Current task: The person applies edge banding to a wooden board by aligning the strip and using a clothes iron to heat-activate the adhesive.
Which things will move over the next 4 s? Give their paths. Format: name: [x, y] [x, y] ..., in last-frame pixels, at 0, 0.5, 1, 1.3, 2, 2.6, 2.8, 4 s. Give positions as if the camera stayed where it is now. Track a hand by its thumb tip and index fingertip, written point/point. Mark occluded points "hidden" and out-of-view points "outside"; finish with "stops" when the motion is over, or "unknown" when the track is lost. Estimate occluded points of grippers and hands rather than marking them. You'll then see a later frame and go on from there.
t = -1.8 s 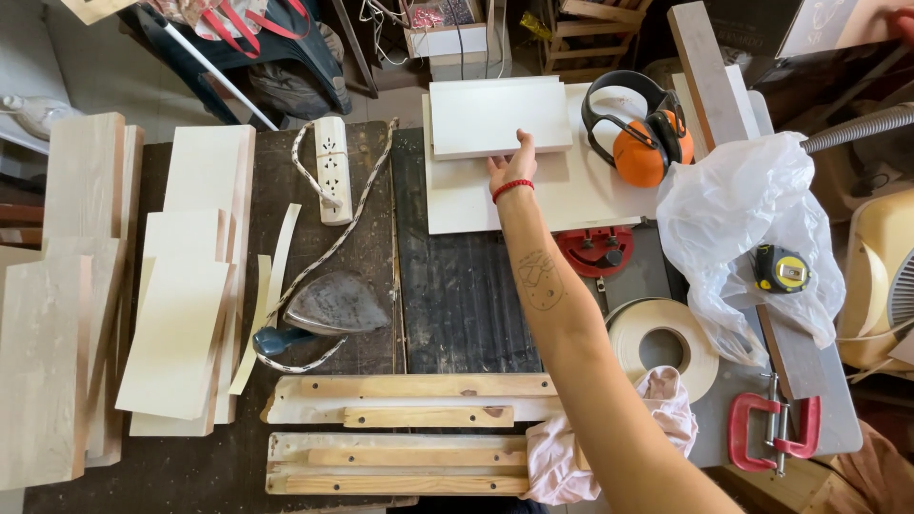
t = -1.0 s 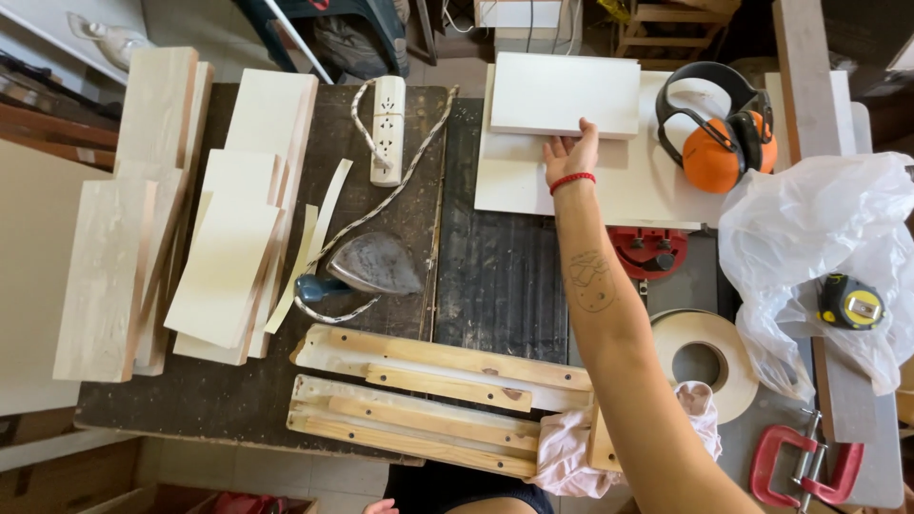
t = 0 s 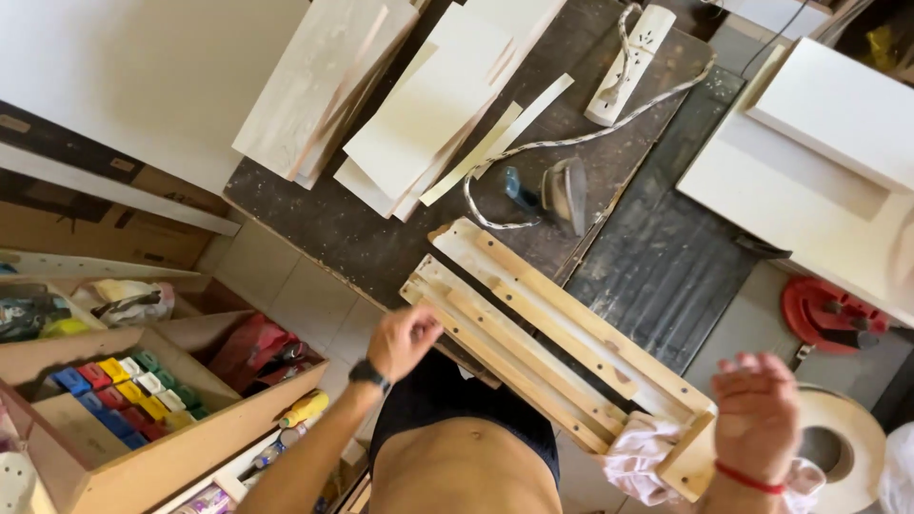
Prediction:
white board with bare wood edge: [426, 103] [426, 103] [307, 150] [357, 294] [498, 407] [512, 478] [526, 408] [528, 383]
left hand: [436, 325]/[435, 320] [423, 185]/[385, 104] [262, 185]/[325, 172] [308, 264]/[363, 282] [415, 367]/[485, 410] [438, 438]/[456, 423] [469, 364]/[473, 351] [453, 374]/[482, 332]
right hand: [770, 388]/[762, 360] [489, 361]/[494, 345] [413, 349]/[423, 334] [405, 325]/[450, 289] [529, 418]/[583, 389] [574, 492]/[574, 460] [577, 434]/[580, 422] [558, 464]/[598, 435]

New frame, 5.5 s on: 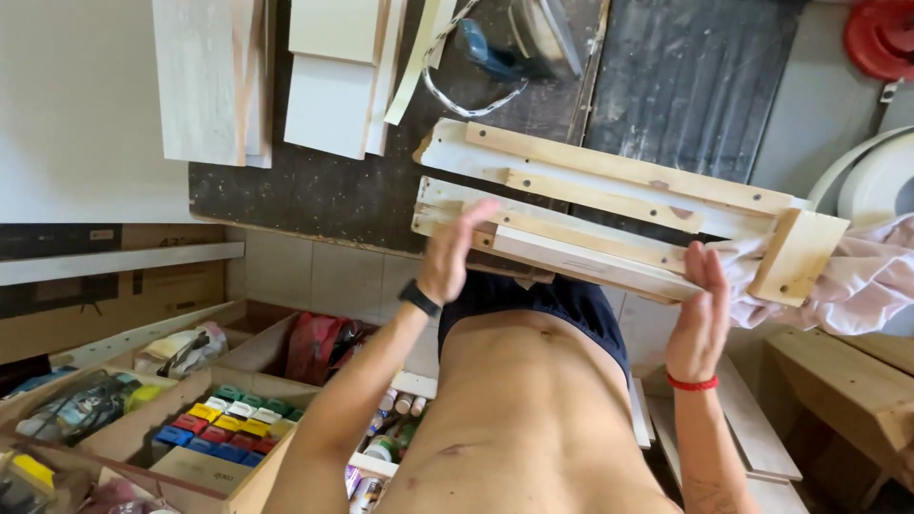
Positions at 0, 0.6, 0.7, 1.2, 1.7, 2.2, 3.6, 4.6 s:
edge banding strip: [414, 64] [393, 72] [382, 126] [564, 303] [611, 398] [606, 275] [592, 263] [591, 262]
left hand: [465, 224]/[496, 203] [349, 89]/[349, 89] [310, 127]/[309, 128] [466, 275]/[471, 264] [519, 296]/[518, 294] [524, 260]/[515, 246] [513, 243]/[500, 217] [510, 238]/[500, 224]
right hand: [709, 296]/[714, 252] [756, 345]/[769, 328] [742, 343]/[756, 328] [684, 361]/[666, 331] [679, 329]/[651, 307] [726, 307]/[733, 290] [705, 290]/[711, 287] [709, 295]/[710, 292]

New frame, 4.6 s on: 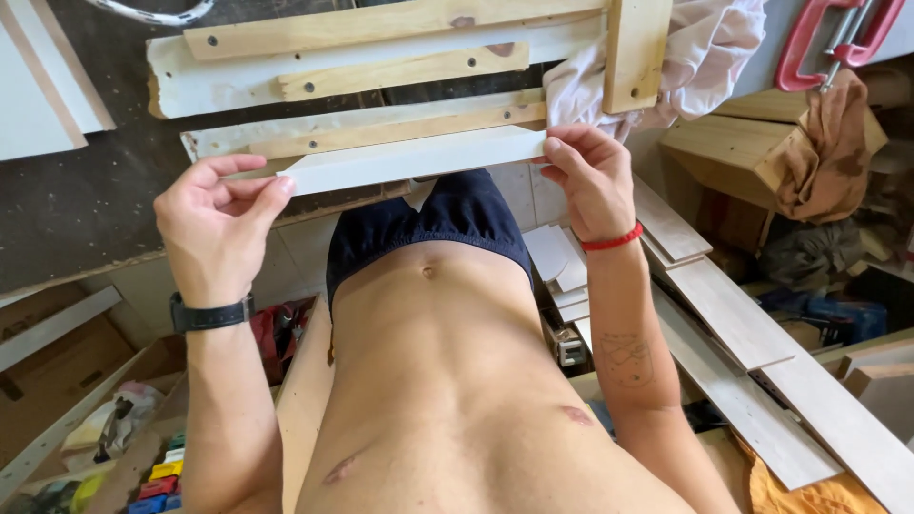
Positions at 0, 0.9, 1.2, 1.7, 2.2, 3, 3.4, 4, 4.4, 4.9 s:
small wooden block: [637, 50] [639, 46] [657, 22] outside outside stops
pale pink cloth: [677, 60] [677, 60] [677, 60] [677, 60] [630, 67] [583, 312] [570, 376] [594, 301] [457, 313] [366, 291]
left hand: [290, 179]/[267, 166] [290, 189]/[268, 168] [272, 179]/[262, 172] [242, 236]/[223, 224] [214, 236]/[210, 227] [395, 310]/[395, 299] [523, 344]/[525, 323] [551, 342]/[538, 331] [426, 346]/[413, 333] [268, 328]/[264, 316]
right hand: [548, 142]/[549, 137] [616, 95]/[660, 61] [637, 55]/[701, 22] outside [681, 51]/[700, 47] [643, 337]/[644, 331] [597, 289]/[598, 299] [565, 348]/[580, 323] [573, 318]/[571, 290] [560, 267]/[562, 268]

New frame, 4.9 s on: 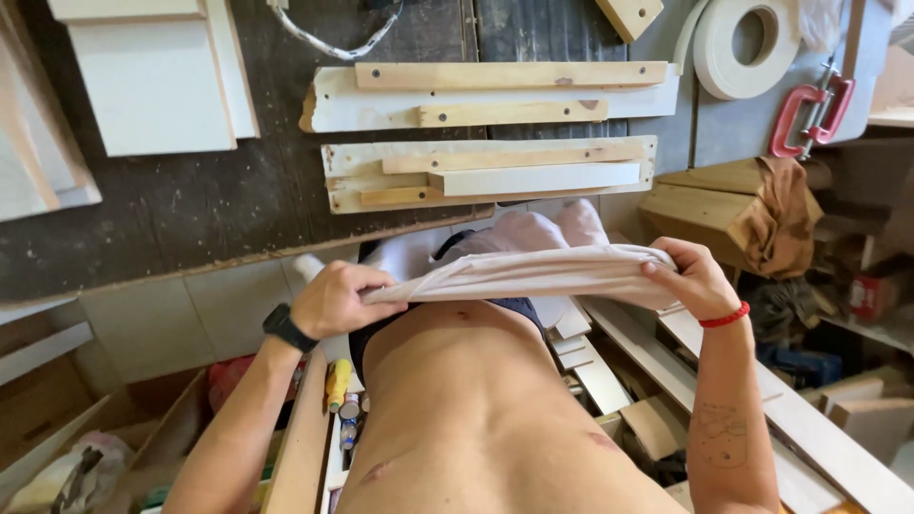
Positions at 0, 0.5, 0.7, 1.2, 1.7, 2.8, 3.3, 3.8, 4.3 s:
pale pink cloth: [514, 268] [563, 161] [571, 132] [566, 136] [559, 135] [559, 141] [566, 138] stops
left hand: [400, 311]/[394, 300] [430, 133]/[422, 112] [509, 169]/[500, 126] [540, 184]/[551, 171] [534, 187]/[548, 171] [458, 190]/[464, 171] [465, 196]/[448, 162] [467, 177]/[456, 165] [462, 178]/[454, 163]
right hand: [645, 267]/[644, 269] [701, 157]/[711, 135] [666, 152]/[673, 123] [585, 178]/[585, 160] [589, 177]/[588, 161] [637, 175]/[634, 161] [637, 177]/[646, 150] [648, 168]/[659, 155] [648, 169]/[660, 154]

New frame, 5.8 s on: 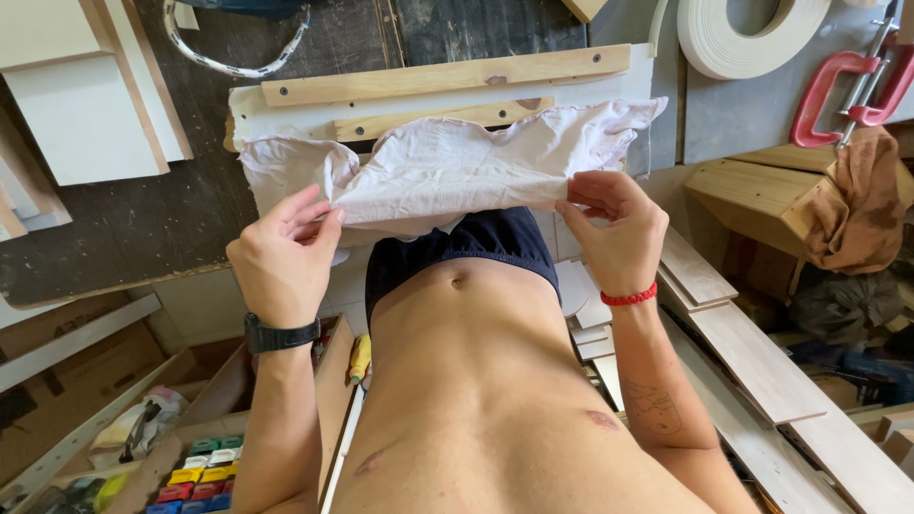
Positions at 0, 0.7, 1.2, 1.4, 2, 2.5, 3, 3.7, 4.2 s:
left hand: [335, 216]/[316, 185] [344, 227]/[347, 202] [344, 228]/[346, 203] [350, 226]/[333, 193] [351, 226]/[319, 191] [351, 226]/[323, 190] [353, 225]/[332, 180] [337, 228]/[335, 192] [369, 236]/[325, 203]
right hand: [560, 202]/[576, 175] [551, 194]/[543, 176] [551, 200]/[543, 179] [566, 192]/[578, 159] [563, 214]/[581, 173] [564, 217]/[580, 173] [557, 206]/[561, 164] [564, 200]/[553, 175] [585, 216]/[592, 175]

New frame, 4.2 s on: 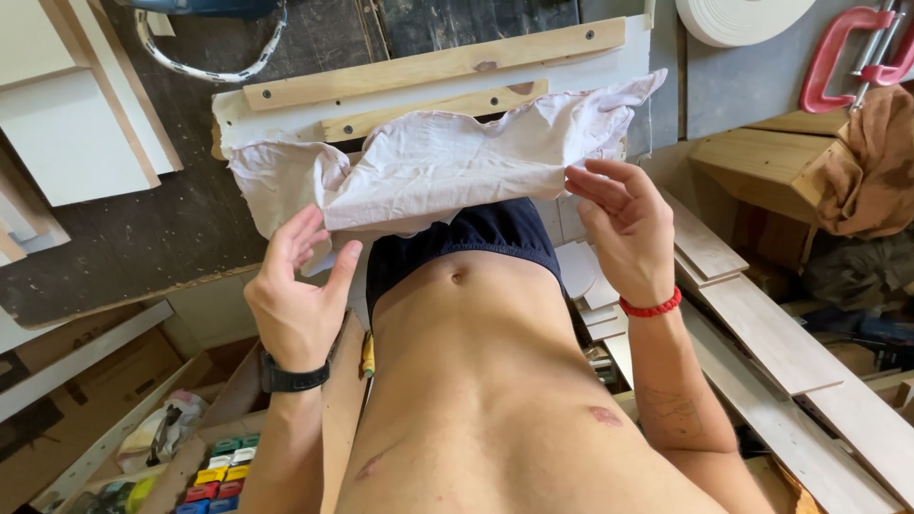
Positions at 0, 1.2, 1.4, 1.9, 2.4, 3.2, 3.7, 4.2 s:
pale pink cloth: [443, 168] [488, 145] stops
clothes iron with teal handle: [211, 7] [211, 7] outside outside [374, 193] [416, 182] [486, 166] [574, 155]
left hand: [359, 242]/[312, 210] [249, 123]/[177, 85] [220, 20]/outside outside/[188, 3] [429, 234]/[352, 216] [428, 227]/[378, 209] [485, 217]/[436, 199] [548, 200]/[504, 193]
right hand: [582, 204]/[587, 161] [594, 183]/[608, 145] [609, 191]/[620, 168] [615, 234]/[627, 214] [616, 196]/[630, 161] [623, 194]/[634, 162] [626, 198]/[635, 168] [606, 193]/[611, 165]

